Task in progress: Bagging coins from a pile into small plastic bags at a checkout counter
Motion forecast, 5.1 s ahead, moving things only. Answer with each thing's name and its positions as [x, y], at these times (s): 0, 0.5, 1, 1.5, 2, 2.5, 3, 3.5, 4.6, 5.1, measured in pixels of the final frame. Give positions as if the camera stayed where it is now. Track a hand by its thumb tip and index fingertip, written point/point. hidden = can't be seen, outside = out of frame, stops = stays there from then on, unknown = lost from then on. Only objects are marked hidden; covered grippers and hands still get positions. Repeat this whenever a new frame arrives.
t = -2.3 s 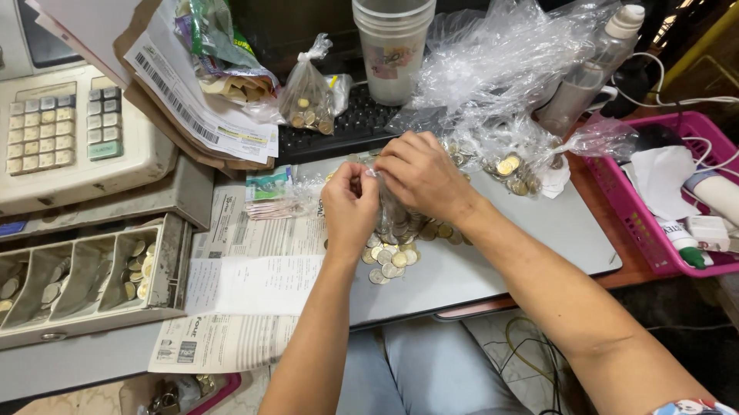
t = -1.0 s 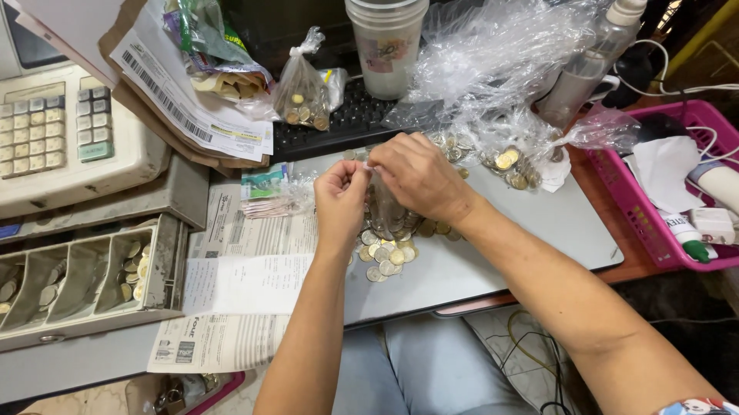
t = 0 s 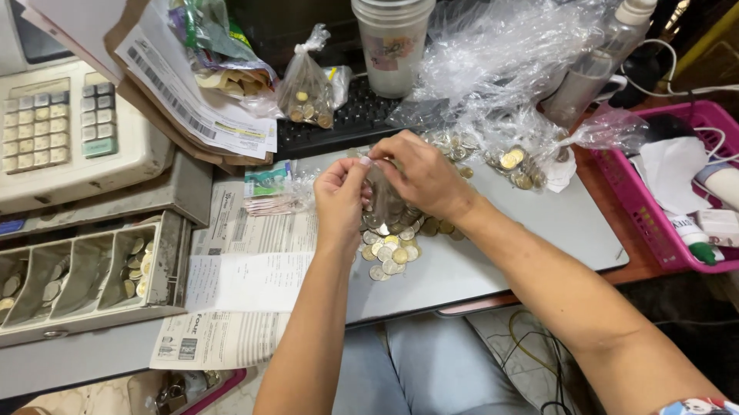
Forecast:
small clear plastic coin bag: [386, 203] [390, 195] [390, 163] [415, 146] [437, 195] [443, 175] [473, 212] [470, 203] [455, 150] [459, 153]
left hand: [367, 160]/[370, 168] [372, 165]/[373, 171] [414, 184]/[393, 159] [383, 169]/[373, 164] [421, 176]/[385, 85] [408, 149]/[386, 142] [398, 173]/[393, 177] [452, 195]/[440, 173] [420, 175]/[415, 163] [413, 171]/[410, 173]
right hand: [378, 162]/[376, 154] [394, 151]/[401, 141] [403, 125]/[417, 104] [490, 48]/[511, 23] [382, 149]/[375, 158] [401, 118]/[394, 116] [417, 164]/[409, 146] [432, 156]/[431, 158] [422, 92]/[425, 100] [417, 89]/[419, 97]

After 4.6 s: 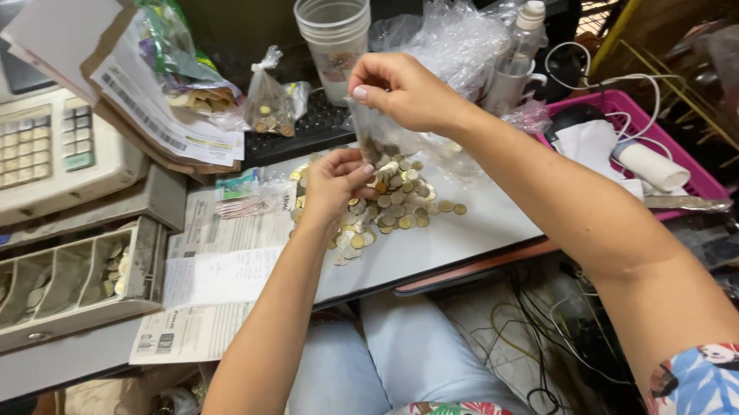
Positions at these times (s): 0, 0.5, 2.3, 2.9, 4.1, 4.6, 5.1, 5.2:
small clear plastic coin bag: [387, 138] [388, 140] [418, 76] [394, 1] stops
small knotted clear plastic coin bag: [514, 121] [514, 121] [514, 121] [444, 125] [510, 115] [473, 110] [340, 155] [333, 162]
left hand: [371, 168]/[367, 158] [363, 165]/[361, 166] [370, 176]/[358, 166] [402, 174]/[400, 169] [408, 93]/[404, 93] [433, 129]/[438, 118] [357, 145]/[359, 144] [353, 146]/[356, 147]
right hand: [354, 93]/[358, 99] [349, 90]/[350, 96] [439, 48]/[427, 29] [449, 112]/[450, 125] [508, 117]/[509, 116] [456, 117]/[456, 119] [357, 137]/[353, 133] [352, 140]/[347, 135]

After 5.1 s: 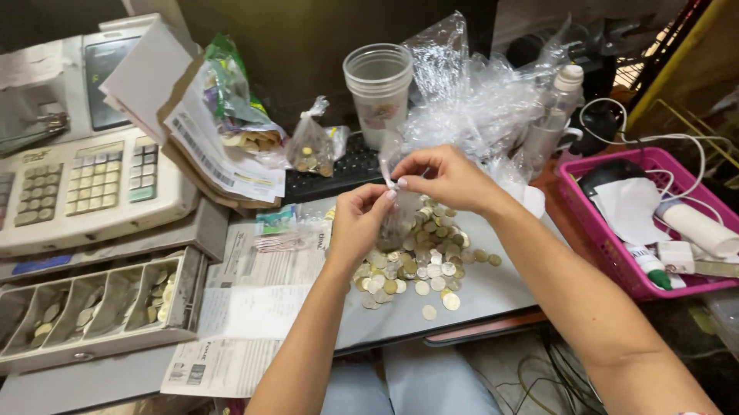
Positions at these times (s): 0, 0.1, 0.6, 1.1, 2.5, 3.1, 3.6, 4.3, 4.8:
left hand: [397, 193]/[399, 192] [392, 193]/[395, 194] [390, 191]/[399, 196] [388, 194]/[394, 193] [394, 195]/[391, 190] [385, 196]/[392, 195] [385, 196]/[386, 191] [386, 204]/[381, 202] [391, 201]/[397, 201]
right hand: [398, 186]/[395, 181] [393, 188]/[388, 184] [396, 184]/[390, 183] [392, 189]/[388, 188] [399, 189]/[402, 190] [396, 193]/[400, 194] [391, 199]/[391, 195] [394, 208]/[400, 206] [399, 203]/[403, 203]

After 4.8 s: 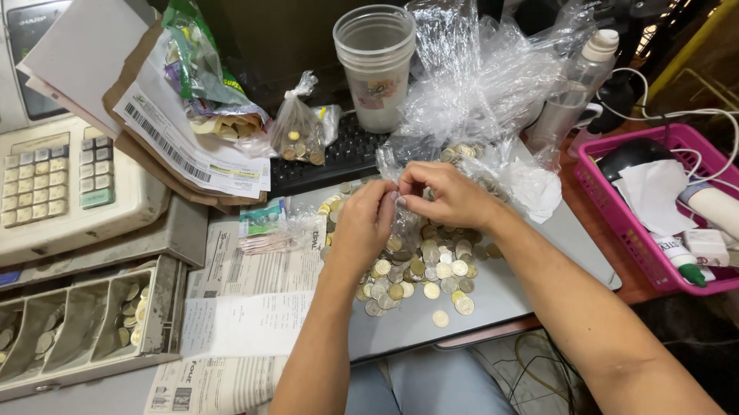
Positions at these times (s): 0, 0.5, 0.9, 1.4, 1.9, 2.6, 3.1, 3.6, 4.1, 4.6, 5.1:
small knotted clear plastic coin bag: [402, 227] [399, 228] [400, 228] [401, 232] [401, 230] [402, 231] [408, 215] [409, 214] [401, 200] [400, 216] [401, 215]
left hand: [392, 195]/[399, 195] [383, 191]/[387, 191] [385, 191]/[391, 192] [385, 194]/[388, 195] [394, 192]/[400, 189] [386, 193]/[389, 196] [408, 196]/[403, 197] [398, 198]/[400, 207] [388, 195]/[390, 200] [385, 196]/[390, 199] [395, 189]/[401, 186]
right hand: [401, 197]/[405, 197] [393, 191]/[388, 191] [394, 185]/[391, 183] [393, 188]/[395, 188] [398, 188]/[402, 191] [397, 189]/[398, 188] [405, 178]/[393, 178] [407, 188]/[408, 201] [414, 166]/[409, 155] [395, 190]/[397, 187] [400, 186]/[401, 188]

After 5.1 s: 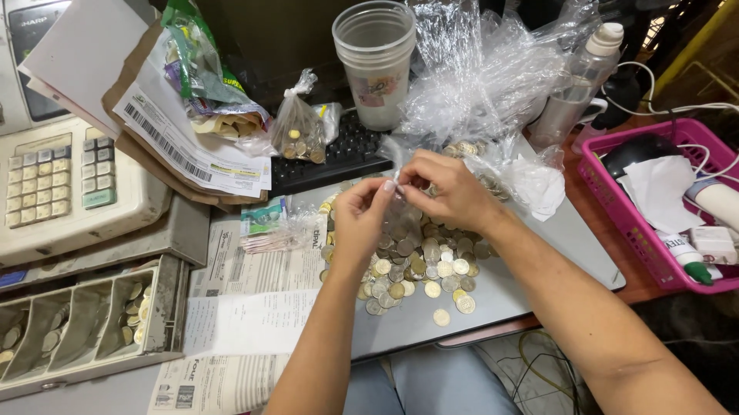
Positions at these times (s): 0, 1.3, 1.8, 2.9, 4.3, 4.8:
small knotted clear plastic coin bag: [401, 213] [405, 214] [403, 214] [400, 206] [395, 181] [393, 193]
left hand: [394, 187]/[401, 183] [388, 197]/[393, 194] [393, 192]/[383, 185] [387, 189]/[371, 180] [370, 184]/[370, 176] [374, 168]/[375, 193]
right hand: [400, 184]/[400, 186] [402, 185]/[391, 186] [400, 181]/[390, 179] [409, 178]/[404, 179] [425, 144]/[422, 144] [392, 173]/[387, 177]

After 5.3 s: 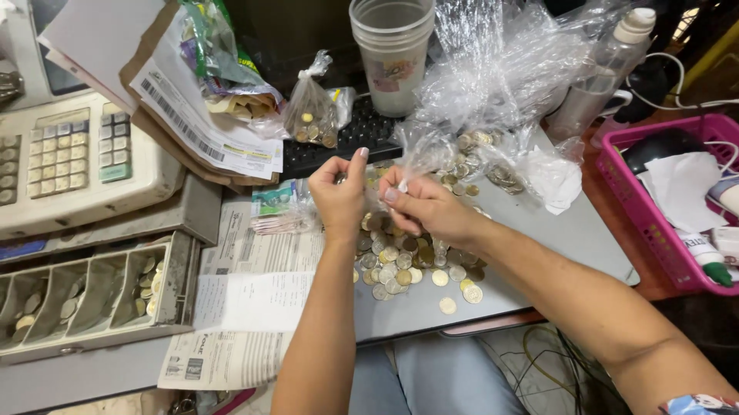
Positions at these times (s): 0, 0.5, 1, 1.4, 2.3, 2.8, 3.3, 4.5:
small knotted clear plastic coin bag: [381, 194] [384, 183] [394, 216] [392, 190] [400, 186] [396, 190] [396, 181] [389, 174]
left hand: [366, 149]/[362, 174] [346, 150]/[348, 172] [365, 155]/[380, 171] [384, 201]/[369, 170] [376, 182]/[377, 176] [385, 194]/[378, 194] [366, 165]/[373, 157] [353, 166]/[357, 162]
right hand: [386, 189]/[384, 200] [426, 156]/[407, 145] [382, 186]/[376, 191] [395, 183]/[391, 173] [394, 175]/[392, 171] [395, 171]/[396, 177] [398, 162]/[395, 160] [405, 161]/[401, 157]

